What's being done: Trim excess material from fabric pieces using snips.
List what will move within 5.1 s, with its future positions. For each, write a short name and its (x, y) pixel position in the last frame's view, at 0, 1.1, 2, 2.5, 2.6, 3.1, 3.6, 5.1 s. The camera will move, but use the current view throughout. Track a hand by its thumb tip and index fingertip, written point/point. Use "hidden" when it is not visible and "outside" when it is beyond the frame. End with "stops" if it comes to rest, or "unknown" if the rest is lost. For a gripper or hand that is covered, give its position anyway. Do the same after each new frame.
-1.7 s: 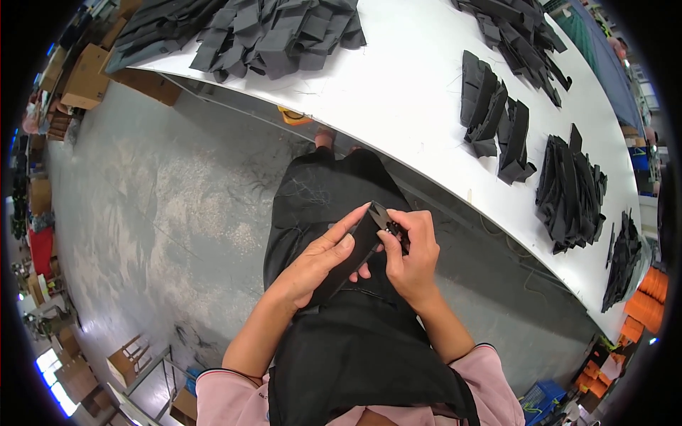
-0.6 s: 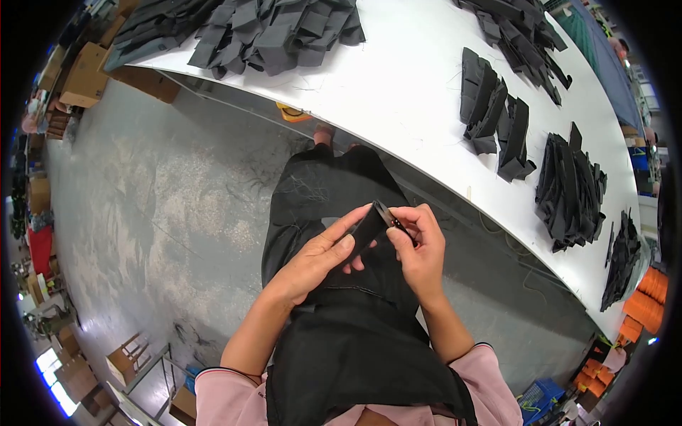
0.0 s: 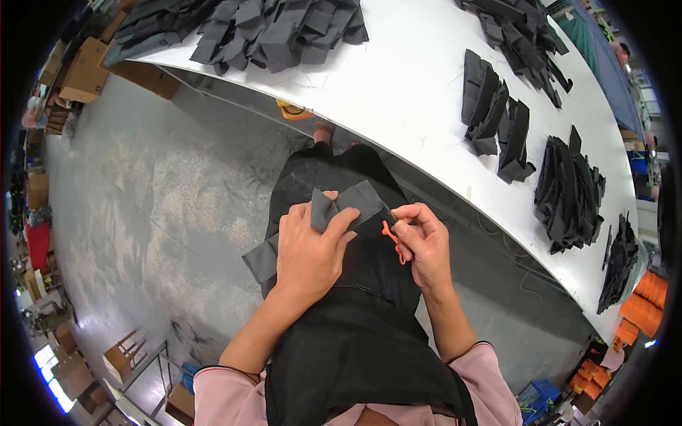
dark gray fabric strip: (339, 211) (346, 209) (334, 220) (341, 230) (343, 231) (343, 223) (340, 221) (348, 216)
black thread snips with orange cord: (399, 226) (366, 191) (376, 203) (378, 206) (378, 204) (394, 208) (378, 210) (367, 212)
left hand: (347, 236)/(356, 210) (350, 206)/(353, 189) (345, 208)/(349, 195) (348, 213)/(361, 205) (350, 213)/(362, 206) (356, 211)/(360, 198) (354, 212)/(354, 199) (356, 224)/(354, 198)
right hand: (394, 228)/(391, 218) (347, 192)/(351, 182) (381, 208)/(379, 189) (374, 215)/(376, 195) (376, 214)/(376, 194) (385, 217)/(390, 197) (378, 216)/(380, 198) (369, 216)/(367, 199)

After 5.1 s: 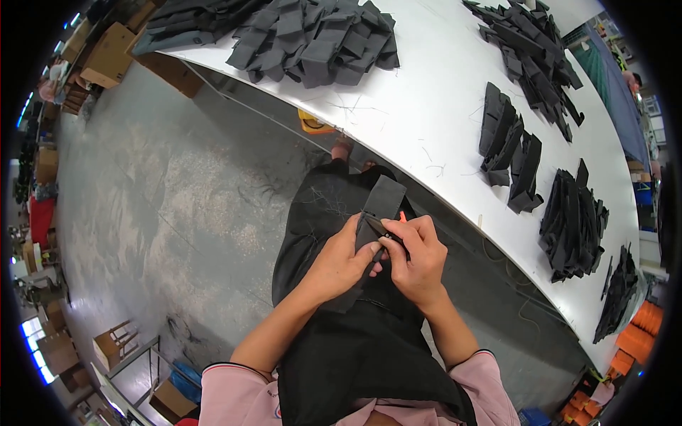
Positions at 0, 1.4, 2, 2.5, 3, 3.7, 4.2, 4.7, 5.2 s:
dark gray fabric strip: (368, 236) (358, 246) (356, 255) (355, 272) (356, 275) (354, 225) (352, 225) (361, 238) (363, 243)
black thread snips with orange cord: (387, 234) (383, 246) (386, 249) (380, 254) (382, 255) (381, 249) (406, 242) (401, 227) (404, 230)
left hand: (375, 244)/(374, 220) (360, 248)/(363, 245) (362, 260)/(367, 253) (362, 269)/(365, 266) (365, 271)/(371, 272) (346, 217)/(358, 210) (350, 222)/(358, 214) (356, 228)/(369, 225) (358, 232)/(372, 234)
right hand: (388, 238)/(389, 222) (382, 256)/(383, 235) (386, 257)/(383, 240) (384, 260)/(375, 242) (387, 262)/(377, 246) (379, 253)/(383, 238) (401, 252)/(405, 235) (398, 230)/(404, 214) (403, 234)/(407, 219)

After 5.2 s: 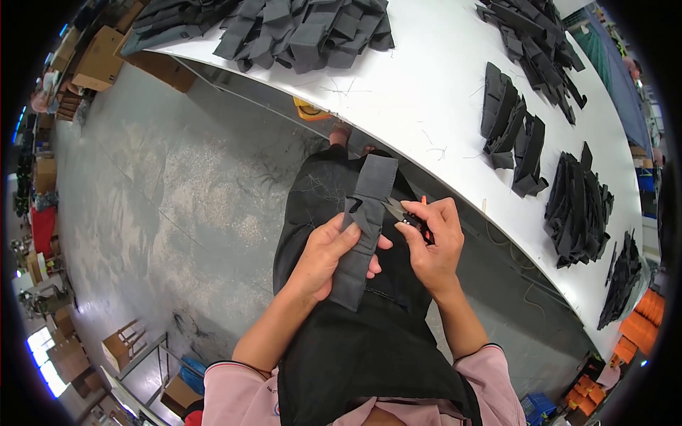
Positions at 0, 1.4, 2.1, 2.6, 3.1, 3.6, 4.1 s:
dark gray fabric strip: (363, 232) (372, 227) (377, 228) (372, 227) (327, 194) (325, 194) (320, 193)
black thread snips with orange cord: (406, 217) (404, 228) (395, 220) (390, 208) (384, 269) (374, 269) (380, 268)
left hand: (357, 220)/(372, 222) (366, 239)/(370, 218) (370, 243)/(370, 220) (374, 232)/(377, 212) (317, 175)/(330, 176) (315, 175)/(329, 176) (305, 173)/(320, 172)
right hand: (405, 222)/(409, 205) (401, 233)/(407, 214) (396, 227)/(399, 206) (392, 214)/(391, 199) (382, 273)/(383, 257) (371, 273)/(371, 259) (375, 272)/(377, 256)

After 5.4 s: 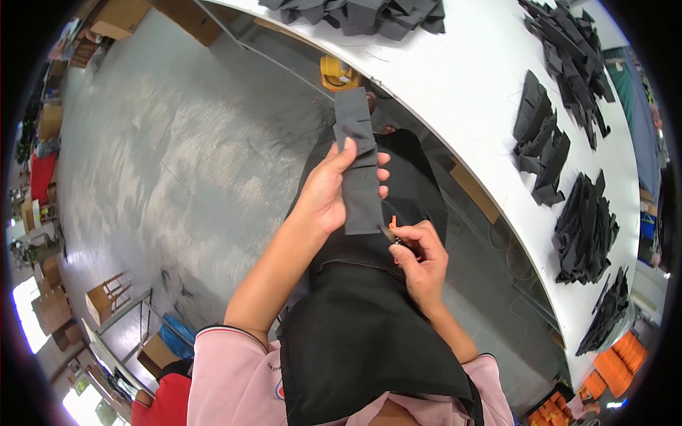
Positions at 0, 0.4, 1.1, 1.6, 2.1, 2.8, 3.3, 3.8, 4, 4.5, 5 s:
dark gray fabric strip: (359, 160) (361, 154) (360, 160) (377, 164) (369, 158) (378, 165) (380, 162) (378, 156) (380, 162) (374, 158) (382, 156)
black thread snips with orange cord: (395, 240) (379, 241) (396, 226) (403, 202) (403, 246) (401, 235) (411, 238) (406, 218) (374, 262) (383, 263) (403, 224)
left hand: (347, 138)/(363, 142) (354, 134)/(367, 138) (350, 146)/(372, 153) (370, 145)/(384, 154) (364, 137)/(377, 147) (376, 145)/(386, 154) (377, 141)/(389, 152) (369, 139)/(391, 149) (367, 140)/(386, 153) (369, 127)/(379, 139) (383, 136)/(383, 140)
right hand: (391, 248)/(396, 232) (376, 246)/(381, 231) (378, 222)/(375, 215) (384, 202)/(390, 191) (384, 256)/(387, 250) (408, 242)/(406, 226) (409, 246)/(413, 229) (395, 217)/(393, 202) (380, 250)/(371, 231) (381, 255)/(372, 245) (399, 216)/(404, 211)

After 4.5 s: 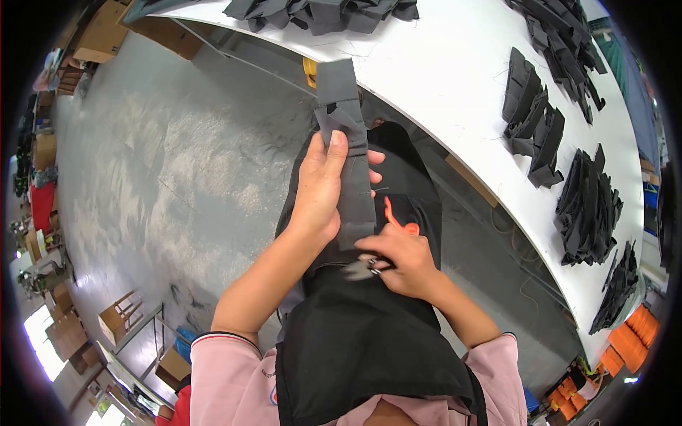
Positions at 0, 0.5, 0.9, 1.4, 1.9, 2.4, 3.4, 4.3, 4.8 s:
dark gray fabric strip: (350, 160) (356, 157) (358, 166) (360, 173) (358, 174) (362, 175) (370, 222) (355, 235) (355, 232)
black thread snips with orange cord: (373, 265) (388, 224) (411, 225) (398, 224) (383, 229) (393, 213) (388, 170) (406, 230) (410, 231)
left hand: (339, 129)/(354, 139) (353, 137)/(358, 140) (354, 142)/(363, 152) (358, 149)/(366, 157) (350, 149)/(366, 160) (340, 147)/(372, 166) (379, 245)/(363, 225) (366, 230)/(369, 209) (366, 227)/(369, 199)
right hand: (370, 256)/(359, 248) (384, 215)/(388, 210) (404, 229)/(417, 213) (397, 231)/(403, 219) (382, 235)/(389, 222) (385, 220)/(396, 201) (372, 175)/(362, 179) (399, 232)/(407, 220) (404, 235)/(413, 221)

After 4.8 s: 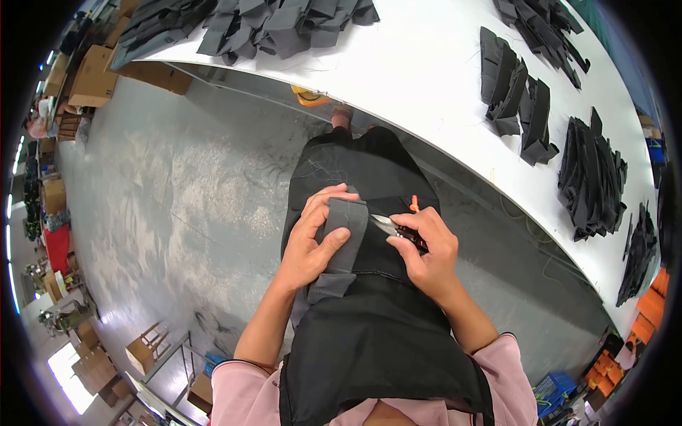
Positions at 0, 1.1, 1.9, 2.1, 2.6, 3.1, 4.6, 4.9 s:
dark gray fabric strip: (343, 239) (340, 235) (350, 205) (351, 207) (347, 212) (353, 222) (357, 234) (360, 230)
black thread snips with orange cord: (397, 230) (390, 209) (392, 208) (392, 206) (377, 217) (383, 216) (391, 221) (395, 231)
left hand: (352, 233)/(354, 205) (344, 192)/(342, 199) (353, 222)/(347, 214) (350, 217)/(343, 216) (352, 218)/(344, 205) (354, 231)/(348, 216) (359, 241)/(360, 229) (363, 237)/(362, 225)
right hand: (393, 235)/(398, 220) (381, 221)/(385, 201) (367, 212)/(372, 217) (370, 207)/(374, 202) (376, 222)/(381, 204) (386, 224)/(386, 202) (390, 226)/(390, 210) (394, 237)/(394, 218)

